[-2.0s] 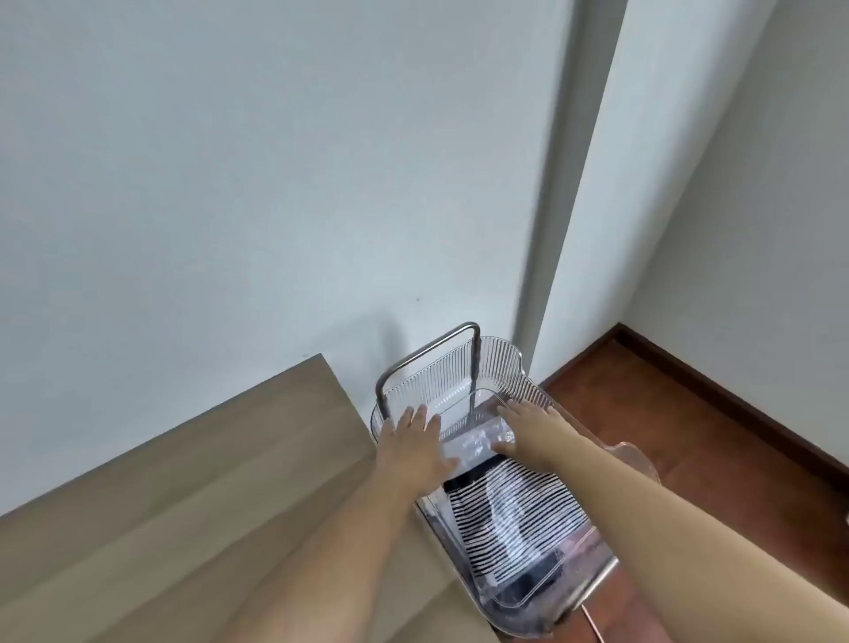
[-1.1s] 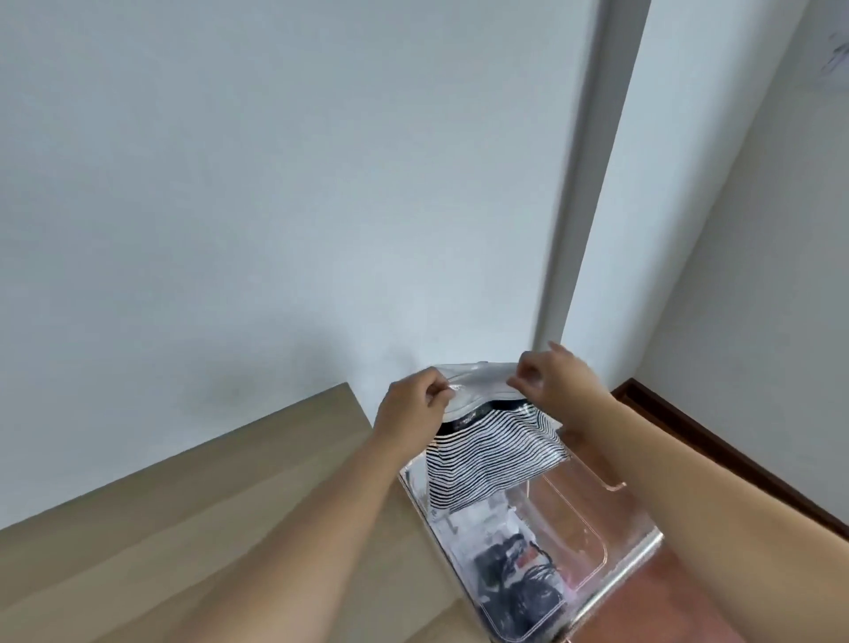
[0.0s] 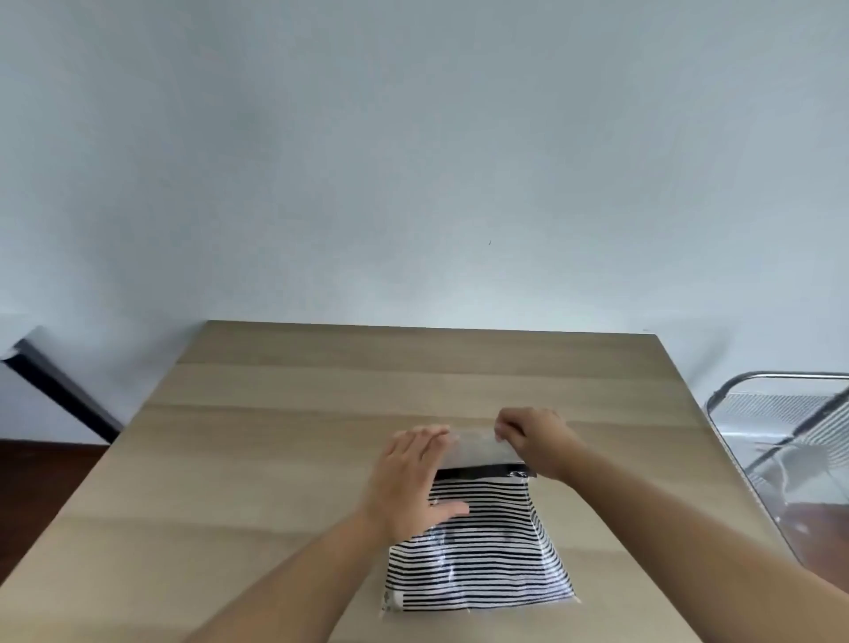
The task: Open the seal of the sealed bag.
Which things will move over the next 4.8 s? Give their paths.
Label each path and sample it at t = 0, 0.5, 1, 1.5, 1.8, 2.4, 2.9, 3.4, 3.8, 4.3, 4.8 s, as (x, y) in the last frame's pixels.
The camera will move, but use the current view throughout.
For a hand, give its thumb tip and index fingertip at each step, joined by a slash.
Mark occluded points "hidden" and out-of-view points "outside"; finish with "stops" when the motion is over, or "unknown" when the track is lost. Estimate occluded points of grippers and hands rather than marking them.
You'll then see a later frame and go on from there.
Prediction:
clear zip bag with black stripes: (475, 526) (485, 525) (495, 528) (512, 527) (524, 519) (559, 490) (561, 491) (576, 478) (575, 470) (562, 467) (554, 465)
left hand: (467, 504)/(453, 444) (475, 476)/(473, 470) (477, 444)/(479, 452) (497, 441)/(504, 463) (501, 439)/(506, 458) (526, 401)/(530, 416) (524, 402)/(529, 412) (505, 405)/(511, 414) (553, 382)/(555, 382) (519, 392)/(520, 398) (546, 388)/(547, 402)
right hand: (499, 423)/(501, 441) (490, 471)/(501, 451) (518, 445)/(516, 454) (523, 455)/(519, 449) (536, 447)/(528, 436) (547, 394)/(545, 413) (554, 414)/(546, 407) (572, 372)/(576, 401) (578, 398)/(569, 396) (582, 382)/(585, 389) (560, 398)/(566, 399)

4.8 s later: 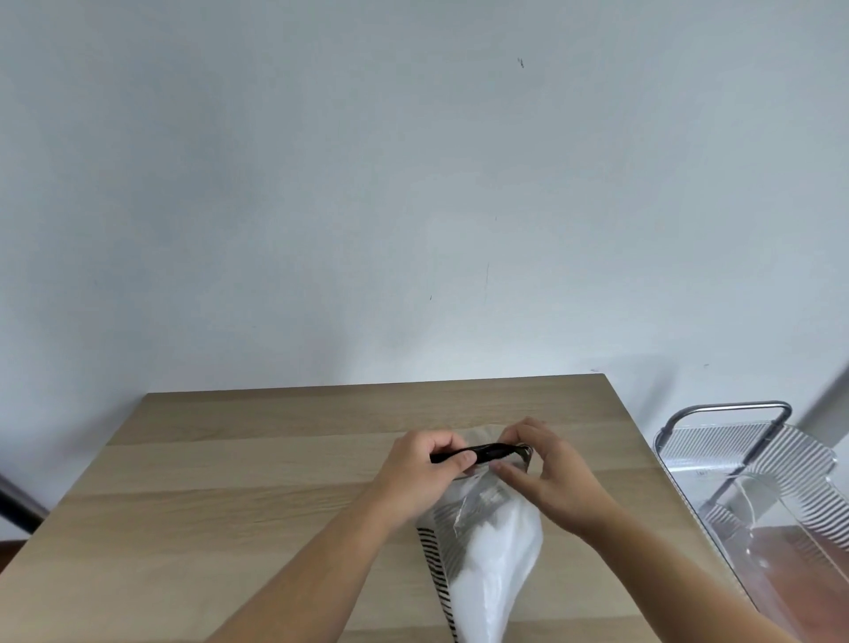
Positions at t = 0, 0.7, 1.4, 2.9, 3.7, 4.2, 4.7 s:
clear zip bag with black stripes: (483, 541) (499, 549) (492, 546) (539, 533) (535, 524) (521, 526) (502, 516)
left hand: (476, 453)/(477, 469) (444, 452)/(450, 466) (483, 445)/(492, 455) (478, 452)/(481, 459) (493, 437)/(492, 446) (468, 445)/(466, 448) (473, 425)/(478, 425)
right hand: (491, 462)/(497, 463) (524, 439)/(523, 451) (516, 457)/(510, 444) (548, 445)/(540, 426) (523, 439)/(516, 437) (530, 418)/(542, 448) (525, 443)/(531, 451)

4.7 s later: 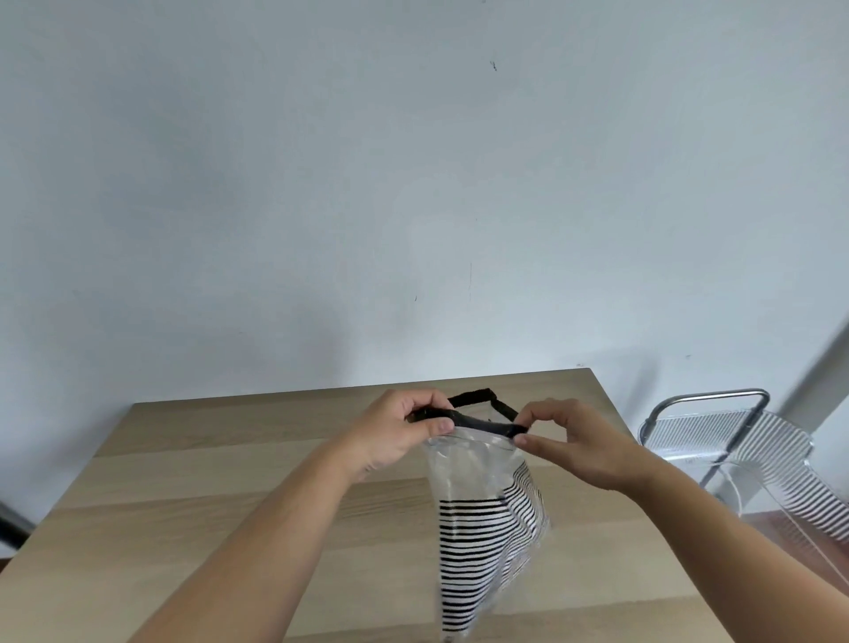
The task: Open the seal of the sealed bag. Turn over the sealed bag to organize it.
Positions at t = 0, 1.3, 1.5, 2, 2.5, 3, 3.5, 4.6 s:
clear zip bag with black stripes: (486, 509) (494, 510) (478, 493) (459, 487) (481, 492) (495, 480) (467, 477) (473, 467)
left hand: (456, 422)/(460, 422) (472, 460)/(470, 458) (455, 463)/(451, 465) (415, 452)/(415, 452) (499, 486)/(462, 467) (480, 480)/(470, 486) (441, 452)/(434, 460) (447, 436)/(442, 442)
right hand: (507, 437)/(512, 445) (483, 418)/(507, 438) (503, 397)/(519, 422) (527, 475)/(541, 469) (484, 414)/(491, 432) (500, 386)/(506, 410) (497, 471)/(515, 469) (461, 399)/(468, 407)

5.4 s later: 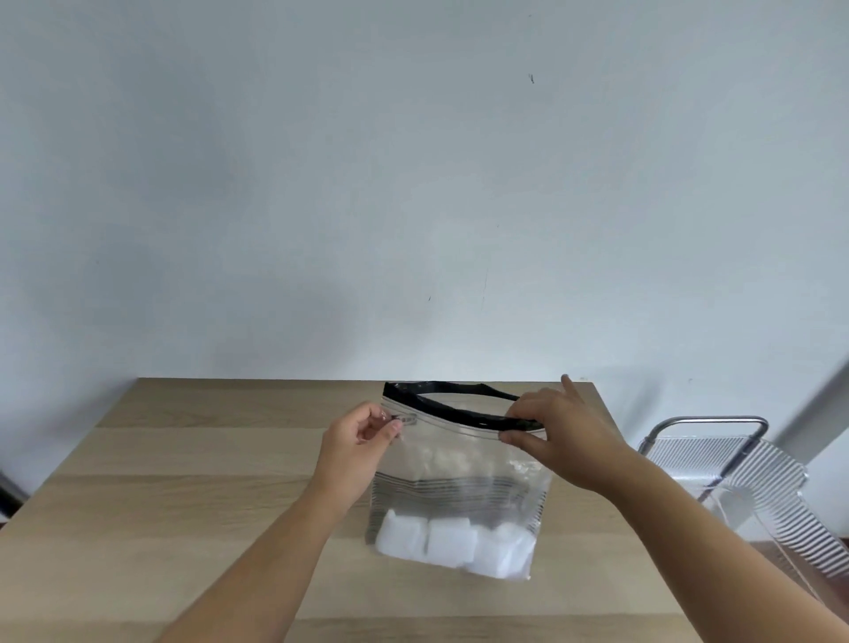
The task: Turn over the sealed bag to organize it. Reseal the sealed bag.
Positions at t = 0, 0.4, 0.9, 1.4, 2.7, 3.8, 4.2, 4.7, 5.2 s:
clear zip bag with black stripes: (462, 483) (452, 483) (455, 493) (446, 504) stops
left hand: (397, 425)/(395, 430) (370, 431)/(370, 435) (408, 427)/(408, 426) (408, 442)/(405, 443) (407, 428)/(408, 421) (399, 431)/(399, 427) (399, 432)/(400, 421) (399, 432)/(399, 429) (404, 430)/(405, 417)
right hand: (498, 431)/(502, 433) (531, 409)/(537, 424) (444, 431)/(450, 429) (420, 437)/(418, 412) (433, 428)/(442, 435) (424, 438)/(437, 445) (428, 433)/(434, 442) (425, 436)/(429, 445) (421, 444)/(432, 448)

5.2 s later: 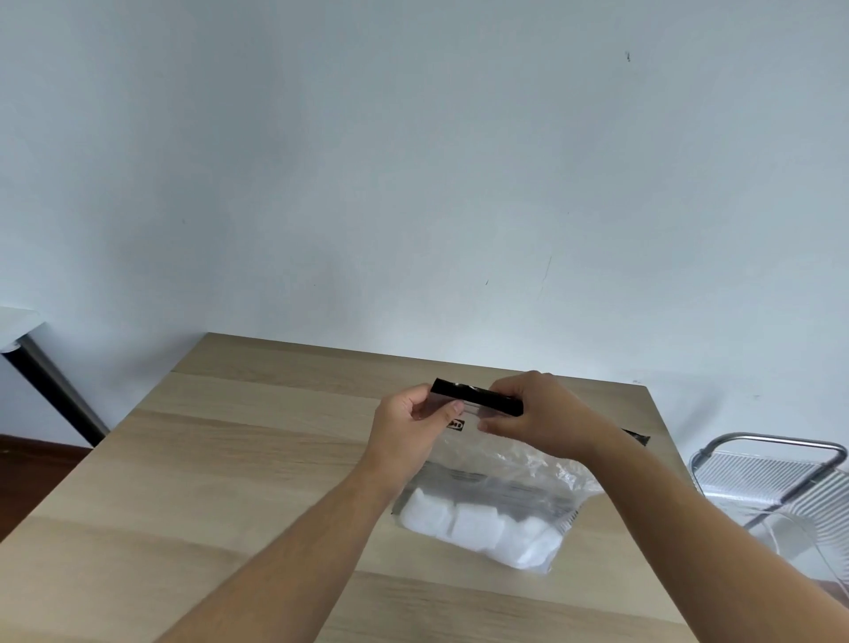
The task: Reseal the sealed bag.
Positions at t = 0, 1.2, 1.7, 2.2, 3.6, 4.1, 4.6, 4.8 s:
clear zip bag with black stripes: (494, 480) (462, 466) (458, 463) (460, 465) (454, 475) (456, 469) stops
left hand: (462, 405)/(464, 393) (423, 395)/(417, 391) (416, 396)/(410, 391) (419, 399)/(415, 394) (456, 425)/(447, 405) (487, 419)/(476, 410) (482, 418)/(469, 408) (500, 419)/(489, 407)
right hand: (478, 420)/(489, 425) (503, 432)/(517, 429) (500, 431)/(512, 425) (498, 418)/(509, 428) (477, 430)/(484, 428) (504, 425)/(514, 426) (547, 430)/(553, 425) (550, 430)/(560, 433)

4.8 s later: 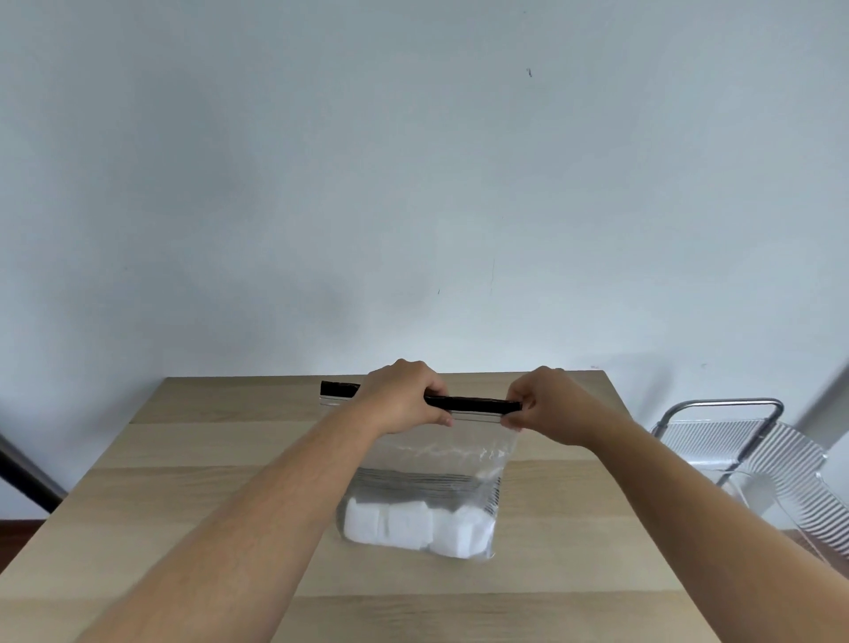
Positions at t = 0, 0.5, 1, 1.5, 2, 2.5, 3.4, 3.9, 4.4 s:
clear zip bag with black stripes: (422, 473) (423, 478) (422, 482) (428, 479) (431, 481) (429, 481) (457, 487) (445, 479) (442, 470)
left hand: (456, 420)/(445, 411) (470, 427)/(464, 420) (470, 425)/(464, 419) (468, 431)/(458, 420) (459, 432)/(452, 424) (442, 430)/(434, 419) (412, 425)/(401, 417) (392, 420)/(386, 415) (394, 461)/(382, 442)
right hand: (503, 424)/(512, 426) (489, 425)/(491, 423) (489, 427)/(492, 429) (490, 426)/(496, 430) (483, 421)/(487, 427) (477, 436)/(484, 428) (429, 430)/(436, 420) (526, 420)/(534, 420) (522, 439)/(519, 427)

